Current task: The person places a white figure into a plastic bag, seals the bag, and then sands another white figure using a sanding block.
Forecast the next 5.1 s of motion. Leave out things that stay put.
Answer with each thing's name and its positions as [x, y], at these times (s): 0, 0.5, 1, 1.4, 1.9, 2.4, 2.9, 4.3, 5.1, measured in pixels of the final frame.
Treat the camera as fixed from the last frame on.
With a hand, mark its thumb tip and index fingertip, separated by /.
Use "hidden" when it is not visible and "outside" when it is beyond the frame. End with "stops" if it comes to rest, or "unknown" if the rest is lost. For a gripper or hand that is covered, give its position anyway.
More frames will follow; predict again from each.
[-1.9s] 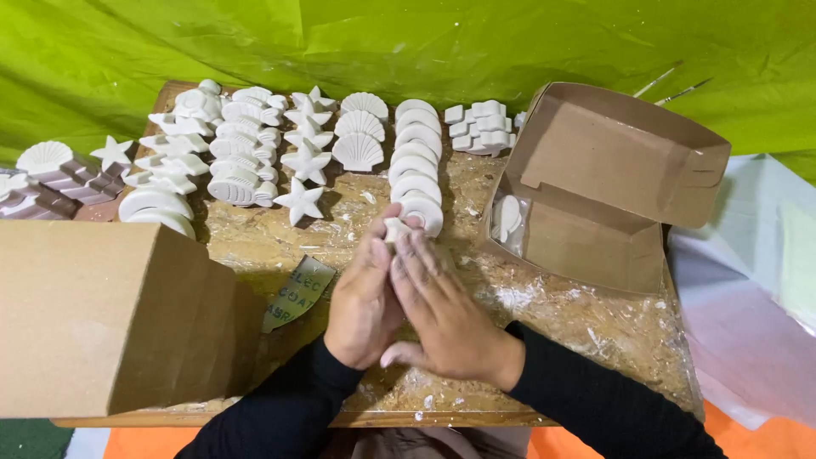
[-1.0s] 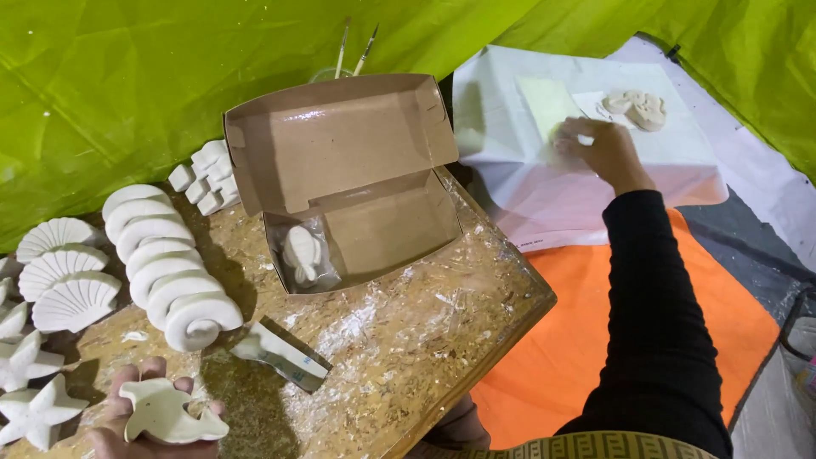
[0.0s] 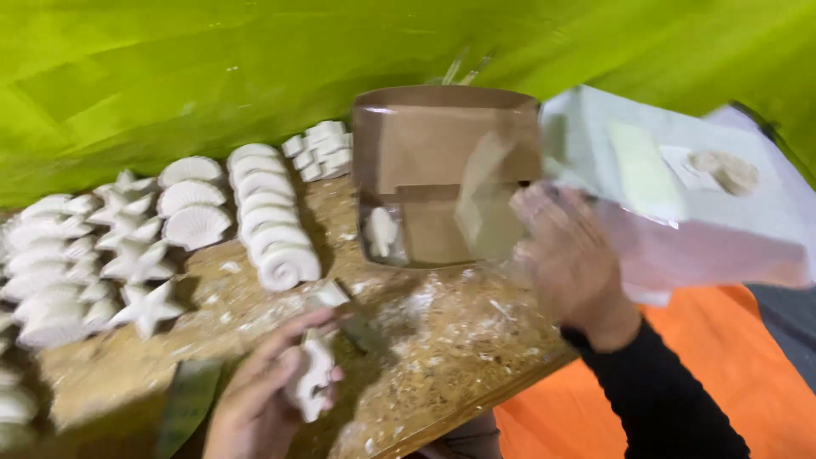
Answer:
white dolphin figure: [312, 375] [293, 367] [324, 368] [401, 335] [362, 400] [403, 360] [348, 375] [351, 272] [325, 366]
clear plastic bag: [492, 198] [329, 321] [314, 298] [215, 336] [200, 383] [302, 383] [295, 406] [308, 364] [331, 368]
left hand: [303, 357]/[332, 318] [282, 352]/[296, 290] [325, 377]/[317, 309] [239, 453]/[217, 346] outside/[113, 376] [262, 361]/[162, 342] [298, 358]/[289, 330] [282, 341]/[281, 308] [274, 337]/[282, 335]
right hand: [527, 250]/[518, 238] [388, 343]/[388, 343] [332, 386]/[329, 361] [412, 309]/[390, 297] [368, 373]/[350, 357] [396, 361]/[401, 347] [359, 391]/[354, 362] [336, 317]/[313, 282] [317, 338]/[290, 337]

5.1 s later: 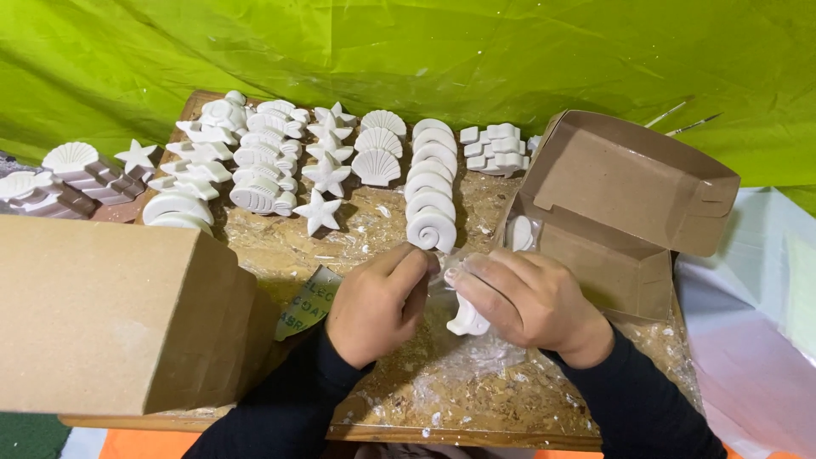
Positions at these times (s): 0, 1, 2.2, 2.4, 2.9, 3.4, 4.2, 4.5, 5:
white dolphin figure: [469, 314] [542, 223] [546, 206] [509, 233] [460, 290] [461, 284] [463, 275] [466, 280] [456, 316]
clear plastic bag: [472, 319] [458, 300] [460, 314] [454, 316] [462, 325] [457, 340] [448, 305] [449, 310] [442, 320]
left hand: [423, 273]/[430, 274] [423, 279]/[430, 277] [437, 284]/[442, 265] [431, 283]/[442, 261] [434, 302]/[451, 263] [438, 300]/[450, 284] [458, 292]/[457, 260] [457, 282]/[457, 257] [454, 282]/[455, 280]
right hand: [472, 287]/[451, 276] [537, 232]/[501, 187] [560, 242]/[547, 177] [515, 270]/[501, 193] [494, 307]/[474, 288] [465, 285]/[451, 277] [474, 277]/[477, 259] [482, 326]/[474, 260] [485, 311]/[471, 303]

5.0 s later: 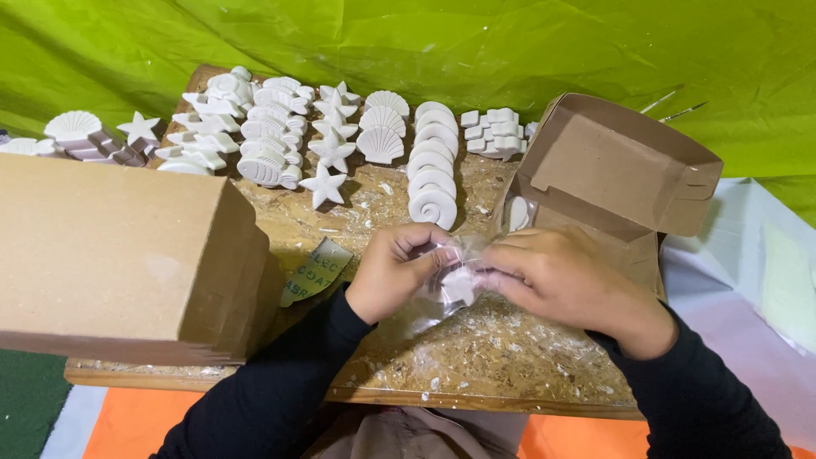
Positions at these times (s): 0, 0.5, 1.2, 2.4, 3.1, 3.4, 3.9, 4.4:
white dolphin figure: [459, 283] [476, 258] [472, 258] [439, 256] [472, 228] [450, 238] [447, 239] [455, 250]
clear plastic bag: [446, 287] [474, 253] [472, 268] [468, 246] [530, 218] [512, 224] [501, 239] [503, 262]
left hand: [459, 250]/[459, 250] [461, 281]/[458, 235] [473, 280]/[472, 253] [437, 250]/[445, 239] [456, 249]/[397, 181] [436, 243]/[431, 225] [439, 262]/[431, 221] [450, 275]/[439, 221]
right hand: [487, 278]/[474, 272] [512, 273]/[521, 261] [518, 275]/[526, 275] [504, 278]/[537, 169] [484, 248]/[500, 224] [477, 265]/[491, 236] [570, 231]/[557, 227] [528, 259]/[501, 247]

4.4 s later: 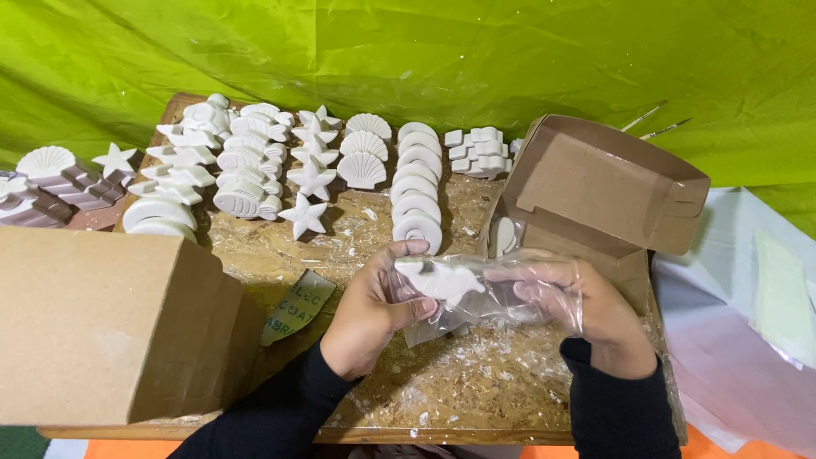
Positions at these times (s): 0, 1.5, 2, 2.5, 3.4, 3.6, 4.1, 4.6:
white dolphin figure: [441, 282] [421, 278] [423, 289] [415, 280] [403, 270] [407, 270] [395, 271] [457, 299]
clear plastic bag: [491, 293] [464, 295] [478, 300] [496, 273] [476, 243] [474, 250] [468, 240] [466, 274]
left hand: [436, 308]/[424, 250] [424, 299]/[422, 241] [429, 292]/[440, 253] [418, 281]/[431, 246] [399, 276]/[399, 252] [405, 277]/[402, 256] [383, 268]/[386, 244] [451, 351]/[453, 289]
right hand: [516, 291]/[488, 277] [489, 308]/[473, 293] [525, 328]/[494, 330] [584, 270]/[565, 245] [549, 233]/[536, 198] [533, 232]/[519, 225] [532, 234]/[521, 217] [499, 245]/[496, 237]

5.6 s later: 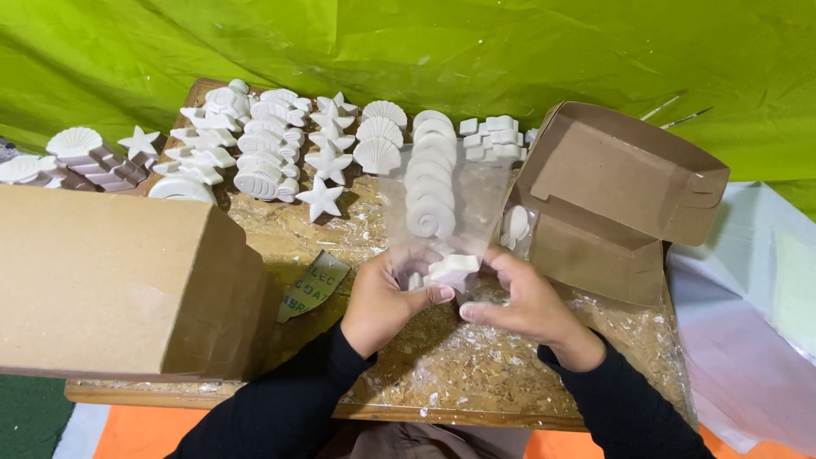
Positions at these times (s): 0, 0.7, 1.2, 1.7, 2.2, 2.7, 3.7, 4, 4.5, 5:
white dolphin figure: [447, 272] [428, 267] [479, 298] [570, 337] [567, 339] [563, 340] [558, 336] [556, 318] stops
clear plastic bag: [444, 223] [459, 229] [516, 263] [634, 365] [585, 398] [559, 396] [557, 395] [553, 379] [544, 368] [550, 370]
left hand: [455, 295]/[440, 260] [431, 289]/[413, 260] [486, 321]/[472, 277] [571, 359]/[576, 331] [556, 349]/[583, 338] [519, 412]/[540, 390] [527, 396]/[549, 377] [521, 376]/[531, 365] [519, 407]/[537, 392] [518, 400]/[536, 385]
right hand: [460, 307]/[450, 249] [478, 273]/[473, 263] [501, 319]/[513, 342] [601, 368]/[605, 346] [591, 378]/[590, 368] outside/[579, 433] [567, 358]/[584, 342] [575, 348]/[583, 324] [559, 444]/[553, 396] [586, 445]/[573, 416]

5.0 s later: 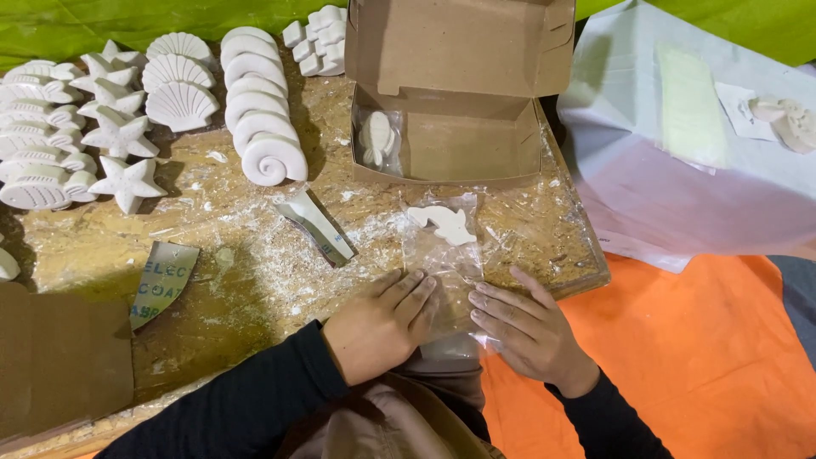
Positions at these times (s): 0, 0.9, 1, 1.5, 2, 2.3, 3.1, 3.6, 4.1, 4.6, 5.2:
white dolphin figure: [444, 223] [444, 223] [444, 223] [444, 223] [444, 223] [444, 223] [441, 223] [447, 228] [446, 229] [451, 231] [466, 234]
clear plastic bag: [444, 278] [445, 279] [444, 279] [440, 254] [442, 252] [442, 250] [442, 241] [448, 230] [446, 227] [450, 228] [470, 235]
left hand: [424, 318]/[437, 296] [428, 323]/[443, 296] [431, 329]/[441, 306] [418, 309]/[442, 293] [409, 293]/[418, 286] [416, 309]/[419, 279] [420, 287]/[424, 279] [417, 220]/[408, 218] [421, 221]/[406, 202] [434, 238]/[416, 215] [446, 249]/[438, 231]
right hand: [487, 338]/[472, 315] [472, 379]/[464, 352] [466, 375]/[463, 322] [487, 309]/[485, 298] [490, 283]/[472, 271] [475, 283]/[469, 269] [473, 281]/[468, 273] [479, 213]/[474, 224] [467, 206]/[469, 211] [471, 207]/[471, 211] [550, 248]/[533, 283]

